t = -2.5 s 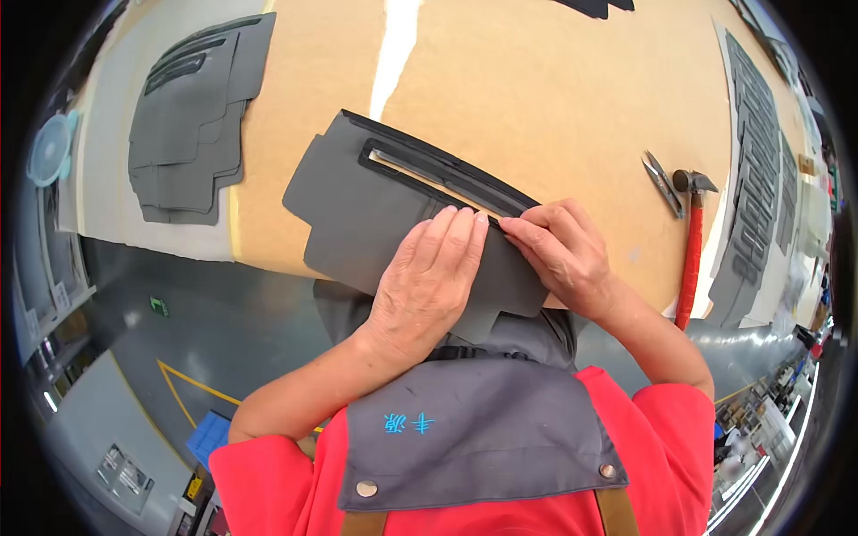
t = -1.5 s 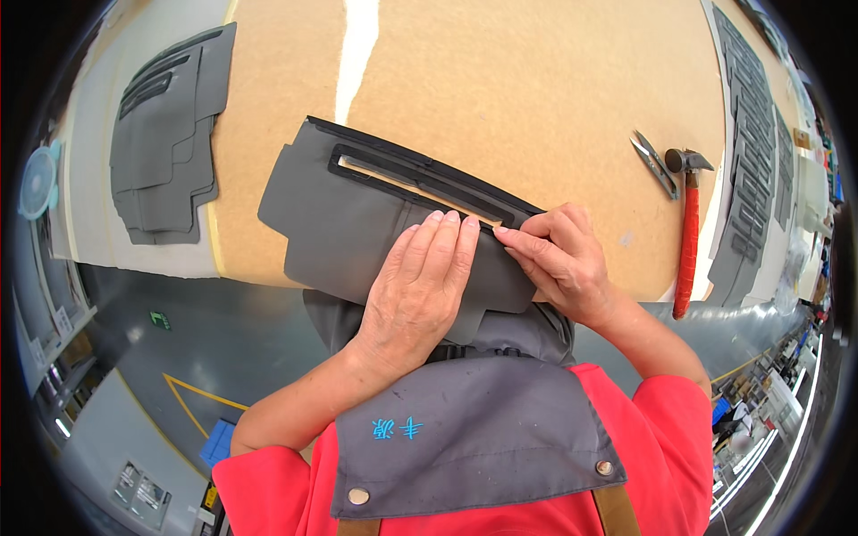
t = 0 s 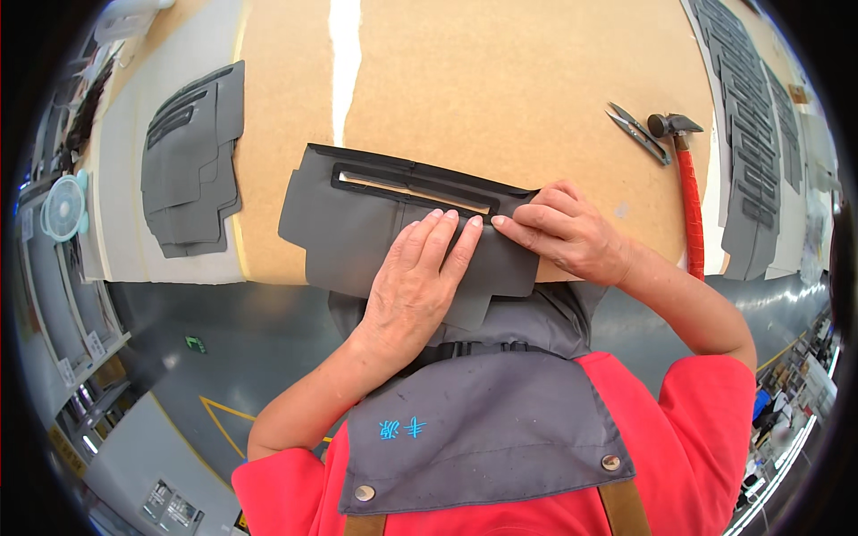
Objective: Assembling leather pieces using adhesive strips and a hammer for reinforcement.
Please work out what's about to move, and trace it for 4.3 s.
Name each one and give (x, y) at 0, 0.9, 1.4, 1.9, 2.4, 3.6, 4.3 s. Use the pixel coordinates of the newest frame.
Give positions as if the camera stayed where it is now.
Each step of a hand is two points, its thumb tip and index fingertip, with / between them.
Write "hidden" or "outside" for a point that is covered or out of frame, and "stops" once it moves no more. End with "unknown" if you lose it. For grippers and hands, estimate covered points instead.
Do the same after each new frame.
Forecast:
slotted grey and black leather panel: (399, 230) (391, 197) (387, 180) (426, 113) (418, 105) (422, 117) (422, 121)
right hand: (532, 246)/(502, 220) (515, 271)/(490, 251) (470, 249)/(451, 235) (476, 166)/(473, 148) (389, 176)/(394, 166) (401, 191)/(369, 175) (399, 198)/(371, 177)

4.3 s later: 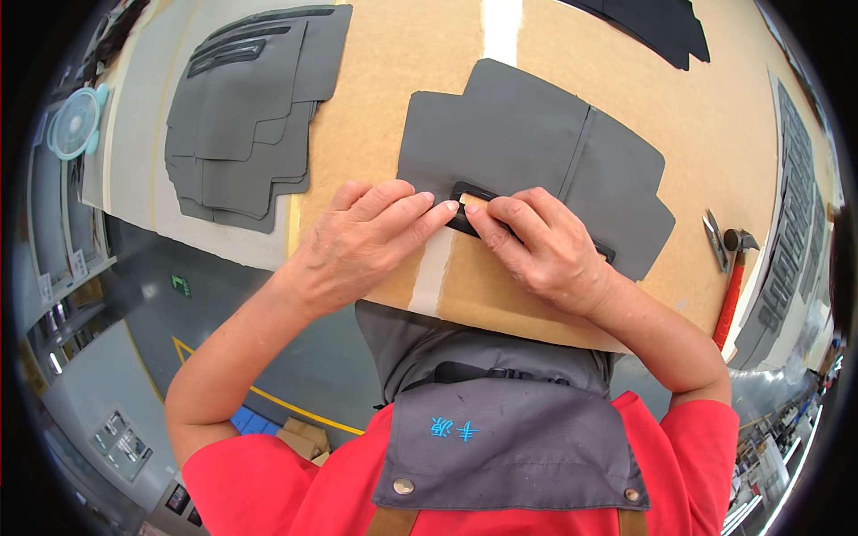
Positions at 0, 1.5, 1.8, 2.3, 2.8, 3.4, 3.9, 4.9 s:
slotted grey and black leather panel: (552, 163) (552, 164) (552, 167) (552, 179) (551, 184) (539, 179) (540, 184) (541, 191)
left hand: (400, 233)/(448, 204) (406, 234)/(450, 197) (427, 232)/(459, 194) (441, 244)/(472, 203) (447, 247)/(474, 204) (443, 261)/(476, 222) (448, 268)/(482, 226) (463, 284)/(501, 245)
right hand: (501, 233)/(484, 204) (494, 232)/(480, 202) (512, 230)/(491, 202) (518, 237)/(512, 216) (522, 243)/(516, 228) (529, 252)/(509, 231) (533, 260)/(512, 241) (547, 269)/(539, 256)

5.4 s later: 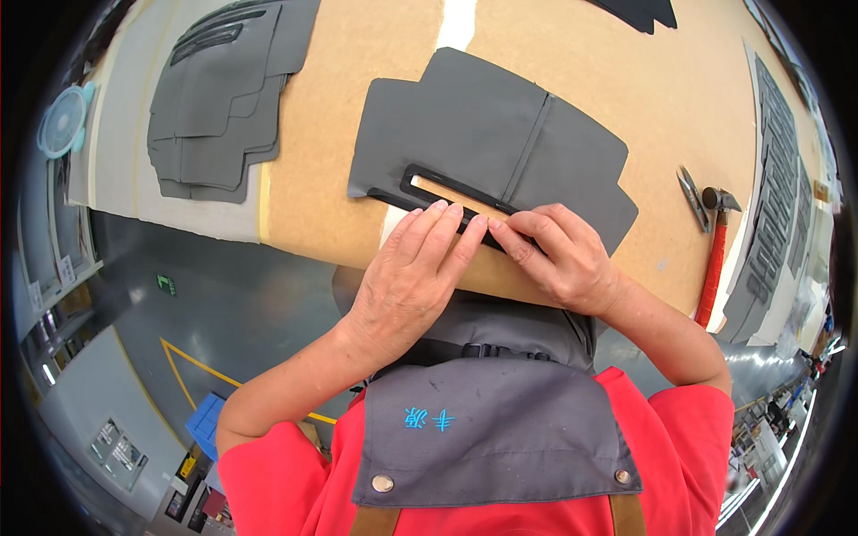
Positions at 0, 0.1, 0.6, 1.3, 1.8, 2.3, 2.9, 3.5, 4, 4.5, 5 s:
slotted grey and black leather panel: (504, 151) (505, 153) (507, 156) (507, 162) (508, 162) (508, 162) (510, 165) (510, 167) stops
left hand: (440, 260)/(476, 218) (443, 260)/(476, 217) (447, 264)/(480, 222) (441, 264)/(484, 223) (437, 261)/(486, 222) (445, 264)/(492, 227) (461, 272)/(503, 233) (479, 282)/(514, 240) (487, 282)/(525, 247) (495, 285)/(531, 249) (493, 289)/(529, 253)
right hand: (521, 247)/(503, 220) (522, 248)/(504, 220) (523, 248)/(507, 224) (518, 243)/(511, 224) (529, 252)/(515, 229) (538, 259)/(520, 235) (546, 266)/(531, 239) (544, 256)/(551, 247) (551, 261)/(551, 248) (559, 269)/(554, 256) (573, 284)/(553, 262)

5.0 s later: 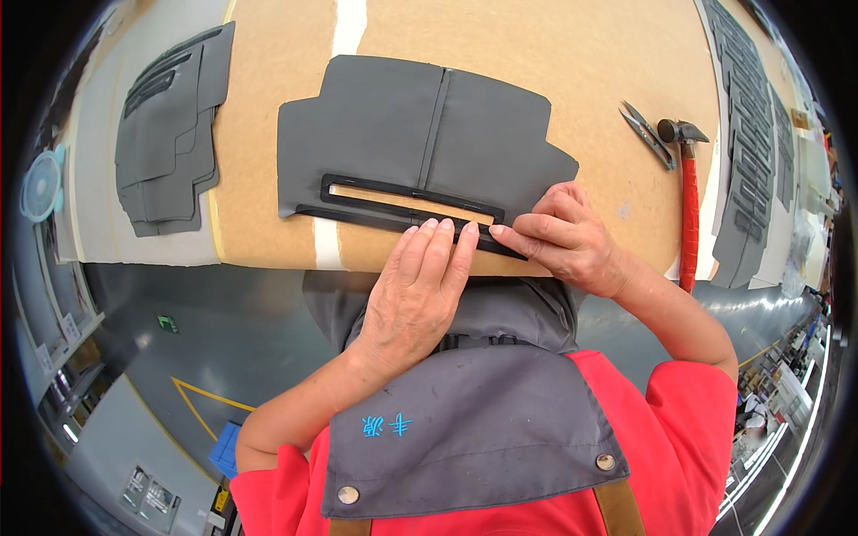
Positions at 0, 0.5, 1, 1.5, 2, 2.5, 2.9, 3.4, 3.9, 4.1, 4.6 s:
red-handled hammer: (689, 194) (689, 194) (689, 194) (689, 194) (689, 192) (689, 190) (697, 193) (524, 227) (545, 208) (513, 204) (694, 169)
left hand: (443, 270)/(471, 225) (439, 271)/(474, 230) (441, 275)/(471, 230) (441, 267)/(480, 223) (438, 259)/(480, 218) (429, 257)/(488, 210) (427, 258)/(486, 213) (404, 244)/(398, 207) (409, 242)/(401, 205) (412, 245)/(405, 206) (399, 252)/(389, 212)
right hand: (530, 250)/(499, 230) (523, 249)/(498, 228) (479, 231)/(461, 193) (493, 211)/(483, 203) (701, 125)/(684, 120) (672, 190)/(692, 178) (673, 200)/(689, 183) (542, 242)/(515, 196) (542, 222)/(511, 166) (537, 212)/(497, 162) (674, 171)/(689, 137)

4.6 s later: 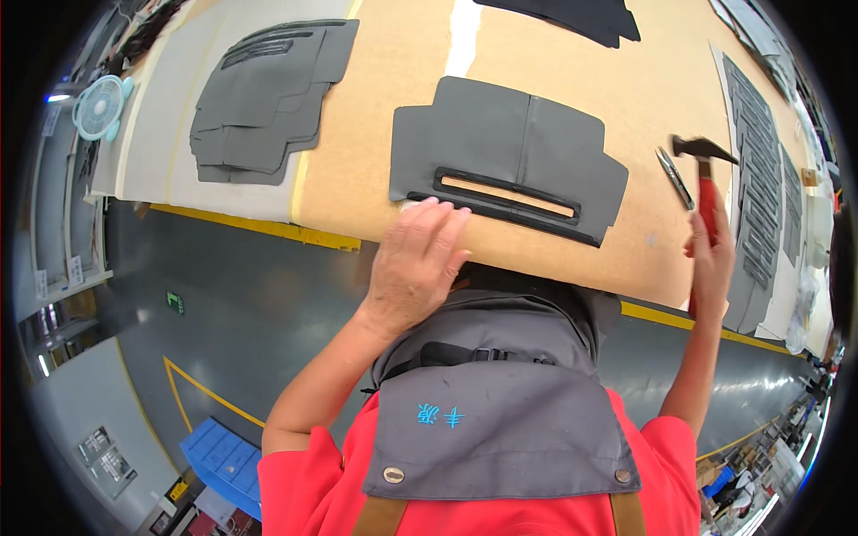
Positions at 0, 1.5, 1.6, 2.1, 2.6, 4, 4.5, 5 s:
slotted grey and black leather panel: (516, 157) (515, 152) (516, 152) (526, 185) (576, 169) outside outside outside
red-handled hammer: (706, 208) (723, 219) stops
slotted grey leather panel: (257, 80) (257, 80) (257, 80) (257, 80) (257, 80) (257, 80) (257, 80) (266, 55)
left hand: (463, 251)/(465, 211) (427, 183)/(417, 179) (426, 184)/(417, 180) (432, 211)/(425, 189) (467, 140)/(461, 112) unknown
right hand: (691, 215)/(704, 187) (521, 208)/(529, 202) (522, 207)/(530, 202) (570, 308)/(574, 257) (659, 121)/(652, 119) outside (325, 39)/(336, 46) (248, 27)/(262, 10)

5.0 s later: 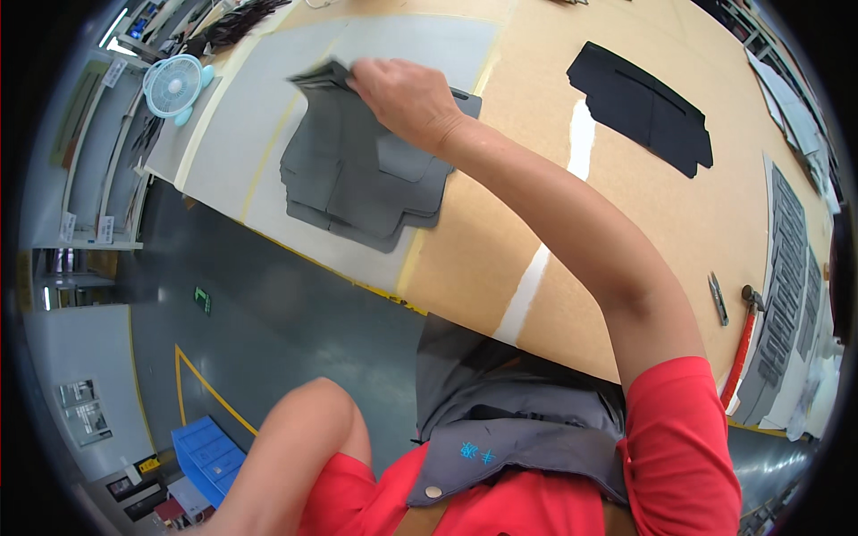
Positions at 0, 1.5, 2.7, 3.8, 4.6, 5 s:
slotted grey leather panel: (369, 127) (600, 314) (583, 317) (558, 307) stops
left hand: outside/(159, 532) (572, 298)/(573, 254) (553, 291)/(550, 242) (555, 269)/(553, 228) (560, 279)/(559, 237) (568, 288)/(564, 244)
right hand: (346, 85)/(362, 69) (594, 250)/(595, 242) (570, 254)/(558, 224) (583, 256)/(577, 236) (586, 270)/(583, 251) (596, 274)/(591, 255)

